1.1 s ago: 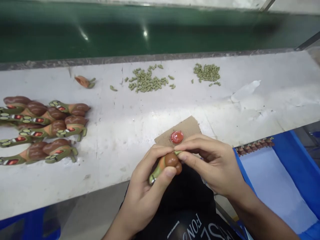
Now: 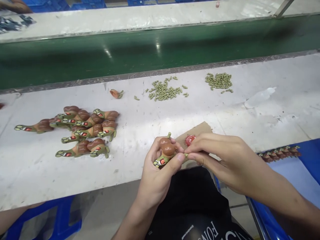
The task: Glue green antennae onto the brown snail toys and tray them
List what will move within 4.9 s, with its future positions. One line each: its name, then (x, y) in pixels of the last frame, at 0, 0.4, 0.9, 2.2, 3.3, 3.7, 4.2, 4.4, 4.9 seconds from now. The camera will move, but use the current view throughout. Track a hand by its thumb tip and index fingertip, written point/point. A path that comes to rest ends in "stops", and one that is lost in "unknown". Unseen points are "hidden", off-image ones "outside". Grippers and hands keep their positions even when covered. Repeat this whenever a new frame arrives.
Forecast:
brown snail toy: (166, 151) (169, 152) (170, 154) (187, 164) outside (309, 171) (280, 171) hidden hidden
green antenna piece: (169, 135) (170, 137) (165, 143) (188, 153) hidden hidden hidden hidden hidden
green antenna piece: (186, 156) (189, 152) (196, 140) (195, 154) hidden hidden hidden hidden hidden
left hand: (185, 150)/(177, 145) (190, 149)/(182, 148) (181, 156)/(177, 156) (199, 166)/(196, 158) unknown
right hand: (190, 152)/(185, 161) (186, 155)/(186, 152) (201, 139)/(194, 143) (197, 154)/(193, 156) (274, 168)/(272, 165) (255, 169)/(258, 170) unknown

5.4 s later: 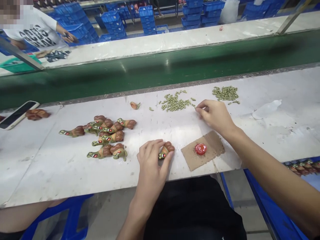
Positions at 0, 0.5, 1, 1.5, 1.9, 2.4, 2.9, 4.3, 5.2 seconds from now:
brown snail toy: (166, 150) (187, 172) (192, 172) (195, 169) (198, 164) (202, 164) (205, 167) (191, 157) (195, 160)
green antenna piece: (195, 108) (202, 167) (207, 164) (206, 146) (209, 152) (210, 155) (212, 159) (189, 147) (192, 150)
green antenna piece: hidden hidden hidden hidden hidden hidden hidden (210, 143) (212, 153)
left hand: (169, 150)/(168, 145) (198, 168)/(199, 166) (200, 166)/(201, 166) (198, 165)/(200, 164) (202, 162)/(204, 159) (206, 161)/(209, 160) (209, 166)/(211, 162) (199, 159)/(198, 157) (204, 161)/(203, 162)
right hand: (198, 110)/(195, 113) (204, 166)/(202, 168) (207, 162)/(207, 161) (208, 145)/(203, 148) (209, 151)/(209, 149) (209, 154)/(210, 153) (210, 162)/(209, 159) (209, 144)/(209, 146) (211, 151)/(211, 151)

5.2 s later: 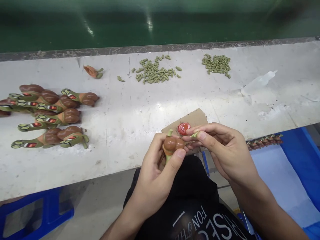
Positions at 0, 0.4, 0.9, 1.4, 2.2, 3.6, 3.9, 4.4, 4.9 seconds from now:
brown snail toy: (173, 146) (176, 148) (178, 152) (186, 166) (257, 158) hidden hidden hidden (257, 164)
brown snail toy: (72, 136) (72, 136) (72, 136) (72, 136) hidden (69, 137) (97, 136) (124, 143) (172, 163)
green antenna piece: (170, 133) (177, 134) (181, 139) (194, 151) hidden hidden hidden hidden hidden
green antenna piece: (194, 135) (192, 138) (190, 142) (202, 159) hidden hidden hidden hidden hidden
green antenna piece: hidden hidden hidden hidden hidden hidden (178, 77) (184, 90) (192, 147)
left hand: (184, 145)/(184, 146) (190, 149)/(187, 148) (191, 153)/(188, 146) (200, 168)/(199, 165) (207, 169)/(203, 162) (78, 142)/(75, 130) (109, 144)/(112, 139) (130, 141)/(131, 135) (189, 155)/(193, 155)
right hand: (194, 132)/(193, 133) (191, 136)/(191, 136) (189, 143)/(189, 141) (205, 166)/(197, 148) (257, 151)/(259, 152) (227, 100)/(219, 95) (181, 81)/(177, 79) (180, 91)/(183, 95) (193, 145)/(197, 144)

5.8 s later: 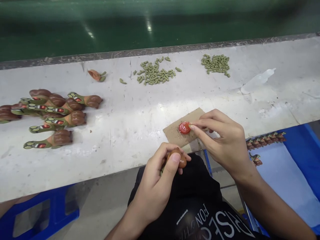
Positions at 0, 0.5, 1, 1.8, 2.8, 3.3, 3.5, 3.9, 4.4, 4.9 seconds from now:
brown snail toy: (175, 159) (179, 151) (183, 151) (177, 147) (157, 144) (160, 147) (159, 150) (164, 145) (169, 147) (175, 147)
green antenna piece: (190, 125) (196, 131) (191, 137) (182, 134) (162, 128) (163, 130) (161, 134) (163, 130) (169, 133) (176, 134)
green antenna piece: hidden hidden hidden hidden (184, 141) (185, 145) (183, 144) (195, 124) (189, 127) (190, 137)
left hand: (179, 149)/(184, 158) (187, 147)/(188, 143) (189, 149)/(190, 145) (179, 143)/(183, 139) (177, 143)/(172, 141) (181, 142)/(171, 142) (179, 143)/(167, 143) (175, 145)/(170, 140) (180, 147)/(178, 146) (188, 148)/(184, 142)
right hand: (192, 126)/(189, 131) (194, 128)/(194, 129) (190, 135)/(191, 136) (202, 111)/(199, 106) (191, 138)/(183, 143) (186, 146)/(185, 142) (181, 147)/(181, 144) (195, 126)/(192, 129) (193, 127)/(187, 132) (189, 135)/(189, 137)

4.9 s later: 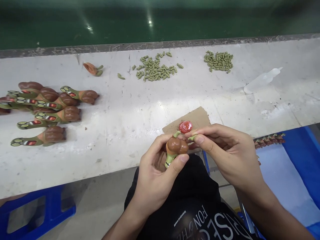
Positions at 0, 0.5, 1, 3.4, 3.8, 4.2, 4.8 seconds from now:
brown snail toy: (175, 148) (175, 149) (178, 161) hidden hidden hidden (263, 158)
brown snail toy: (46, 137) (46, 137) (46, 137) (51, 130) (90, 136) (109, 141) (171, 151)
green antenna piece: (177, 134) (176, 134) (184, 150) hidden hidden hidden hidden
green antenna piece: (191, 138) (189, 140) (190, 149) hidden hidden hidden hidden
green antenna piece: hidden hidden hidden hidden (167, 75) (173, 87) (188, 143)
left hand: (189, 150)/(185, 143) (188, 150)/(184, 143) (189, 162)/(190, 152) (83, 122)/(54, 119) (101, 137)/(96, 125) (117, 140)/(111, 135) (188, 142)/(192, 147)
right hand: (191, 136)/(190, 138) (189, 140)/(188, 138) (191, 149)/(187, 153) unknown

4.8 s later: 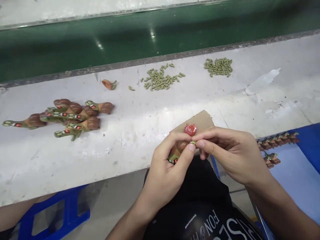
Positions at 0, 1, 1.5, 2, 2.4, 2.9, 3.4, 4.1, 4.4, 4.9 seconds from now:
brown snail toy: (178, 151) (182, 151) (181, 150) (185, 146) (186, 146) (186, 143) (174, 136) (162, 142) (169, 139) (170, 144)
green antenna piece: (193, 143) (198, 126) (195, 126) (197, 135) (195, 137) (189, 136) (172, 130) (171, 131) (172, 127) (168, 131)
green antenna piece: hidden hidden hidden hidden hidden hidden hidden (198, 109) (196, 124) (194, 128)
left hand: (193, 143)/(197, 147) (182, 150)/(185, 151) (190, 148)/(189, 144) (192, 145)/(193, 139) (193, 146)/(195, 138) (183, 143)/(184, 138) (169, 135)/(176, 143) (162, 137)/(178, 141) (168, 138)/(178, 139) (178, 143)/(178, 144)
right hand: (192, 143)/(192, 144) (202, 125)/(197, 129) (199, 127)/(195, 132) (197, 133)/(196, 132) (194, 135)/(195, 134) (194, 128)/(190, 126) (210, 76)/(208, 77) (195, 104)/(198, 108) (196, 126)/(196, 127) (196, 129)/(192, 130)

